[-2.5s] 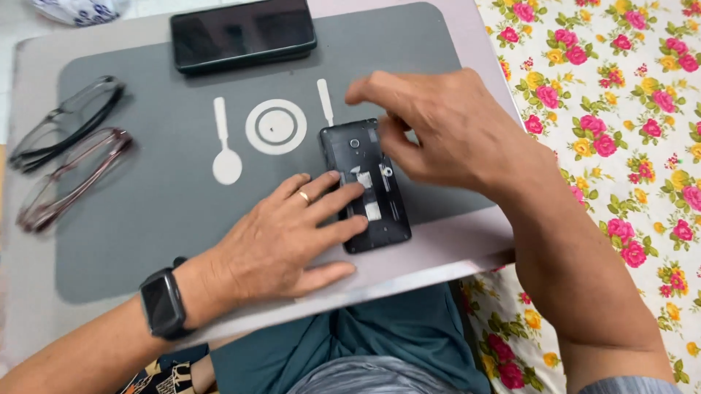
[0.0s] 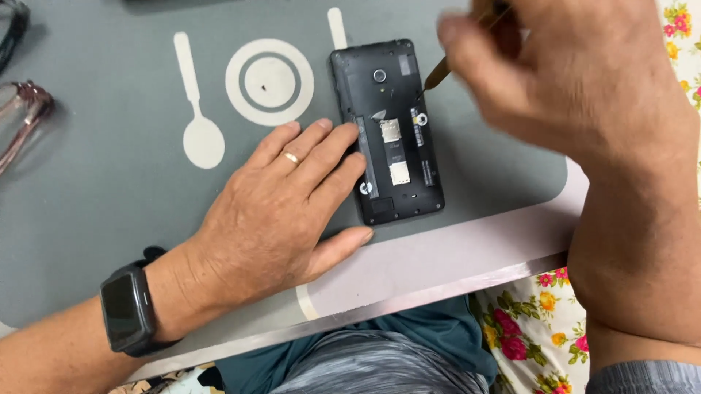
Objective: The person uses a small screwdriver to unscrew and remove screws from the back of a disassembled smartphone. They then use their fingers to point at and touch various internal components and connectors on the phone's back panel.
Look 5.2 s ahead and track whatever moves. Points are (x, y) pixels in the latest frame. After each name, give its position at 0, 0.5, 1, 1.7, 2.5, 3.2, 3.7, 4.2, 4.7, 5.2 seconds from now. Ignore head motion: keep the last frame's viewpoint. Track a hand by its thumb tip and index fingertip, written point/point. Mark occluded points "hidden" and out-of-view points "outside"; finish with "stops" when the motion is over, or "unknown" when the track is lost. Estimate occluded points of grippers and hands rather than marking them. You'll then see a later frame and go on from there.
small brass screwdriver: (460, 53) (446, 64) (439, 71) (443, 72) (447, 71) (445, 69) (445, 67) (441, 72) (436, 76) (445, 65)
left hand: (367, 234)/(357, 159) (368, 234)/(357, 158) (369, 235)/(357, 155) (383, 271)/(385, 198) (380, 266)/(377, 201) (382, 266)/(372, 199) (381, 265)/(377, 198) (380, 263)/(379, 199) stops
right hand: (483, 20)/(504, 46) (471, 22)/outside (464, 20)/(430, 15) (458, 15)/(437, 23) (459, 15)/(440, 11) (479, 28)/(431, 12) (475, 37)/(426, 7) (441, 29)/outside (445, 29)/(418, 21) (460, 51)/outside

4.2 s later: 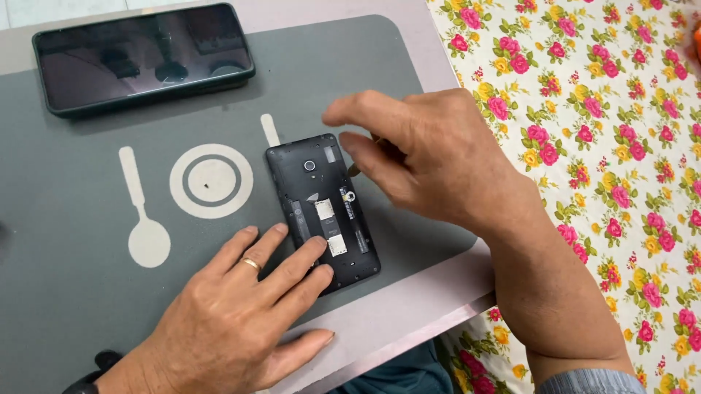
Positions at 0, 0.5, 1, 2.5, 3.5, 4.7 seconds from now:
left hand: (334, 332)/(325, 272) (335, 330)/(326, 271) (333, 328)/(327, 270) (333, 323)/(328, 270) (365, 351)/(338, 271) (364, 358)/(339, 287)
right hand: (352, 136)/(333, 120) (354, 137)/(331, 136) (368, 153)/(318, 124) (357, 133)/(332, 137) (366, 145)/(322, 127) (363, 138)/(326, 127)

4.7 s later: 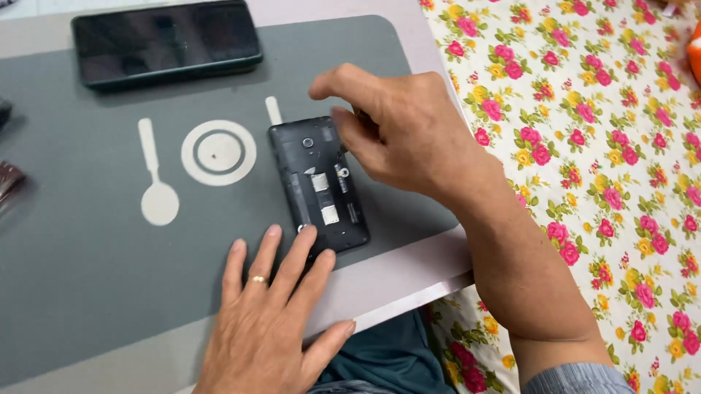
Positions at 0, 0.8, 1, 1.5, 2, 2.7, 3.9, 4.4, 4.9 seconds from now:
small brass screwdriver: hidden (349, 137) (344, 141) (351, 141) (350, 141) (350, 142) (347, 143) (351, 143) (280, 109)
left hand: (350, 325)/(329, 256) (352, 319)/(331, 254) (352, 319)/(331, 254) (352, 321)/(332, 256) (351, 321)/(331, 257) (343, 309)/(319, 262) (336, 304)/(313, 263) (336, 303)/(312, 262) (338, 311)/(312, 265)
right hand: (351, 112)/(318, 99) (361, 109)/(326, 91) (361, 116)/(323, 97) (345, 109)/(339, 106) (351, 106)/(333, 99) (343, 107)/(326, 88) (335, 105)/(362, 110) (354, 108)/(328, 94) (280, 76)/(272, 72)

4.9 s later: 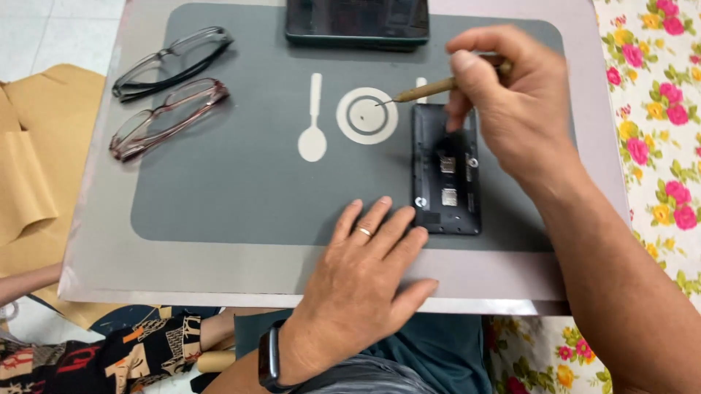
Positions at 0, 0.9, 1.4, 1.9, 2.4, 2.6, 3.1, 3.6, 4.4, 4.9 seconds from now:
small brass screwdriver: (444, 85) (413, 92) (464, 112) (538, 235) (530, 233) (529, 234) (528, 235) (526, 237) (507, 231) (491, 225)
tiny dark screw: (363, 117) (360, 116) (393, 130) (464, 229) (457, 223) (456, 223) (456, 224) (455, 225) hidden hidden
right hand: (458, 55)/(451, 49) (425, 68)/(419, 63) (482, 95)/(479, 79) (564, 222)/(563, 209) (556, 223)/(553, 211) (554, 224)/(552, 212) (552, 224)/(551, 215) (549, 226)/(551, 217) (477, 208)/(470, 202) (471, 217)/(457, 195)

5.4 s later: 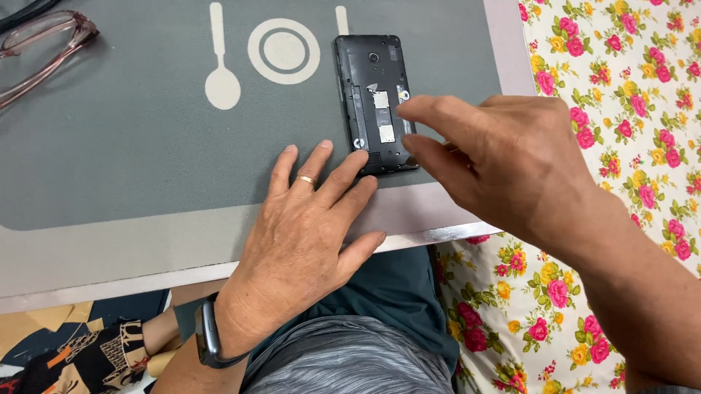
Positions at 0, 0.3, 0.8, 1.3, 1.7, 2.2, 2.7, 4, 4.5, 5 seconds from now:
small brass screwdriver: (449, 148) (429, 152) (433, 151) (438, 150) (438, 152) (438, 155) (421, 159) (438, 151) hidden hidden
right hand: (412, 133)/(408, 115) (437, 146)/(387, 117) (421, 141)/(399, 115) (420, 134)/(404, 123) (437, 132)/(406, 125) (445, 157)/(406, 105) (428, 145)/(409, 109) (435, 150)/(395, 108) (421, 145)/(381, 119) (426, 145)/(391, 122)

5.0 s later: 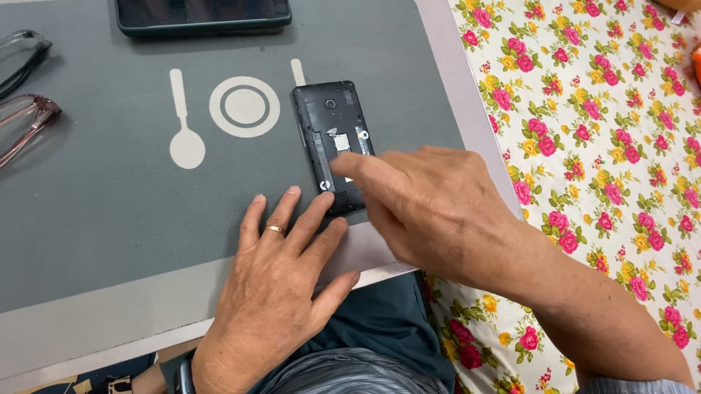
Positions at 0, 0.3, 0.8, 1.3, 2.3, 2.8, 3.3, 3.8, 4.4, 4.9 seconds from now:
left hand: (354, 275)/(341, 225) (354, 275)/(341, 225) (355, 273)/(341, 226) (355, 273)/(340, 226) (354, 275)/(339, 226) (355, 274)/(342, 220) (362, 289)/(344, 223) (365, 295)/(346, 222) (362, 290)/(341, 227) (361, 290)/(341, 229)
right hand: (379, 185)/(342, 168) (382, 181)/(345, 165) (369, 181)/(353, 162) (381, 184)/(345, 167) (372, 178)/(357, 169) (376, 175)/(364, 162) (381, 186)/(343, 176) (378, 185)/(356, 171) (367, 184)/(346, 162) (383, 188)/(339, 160)

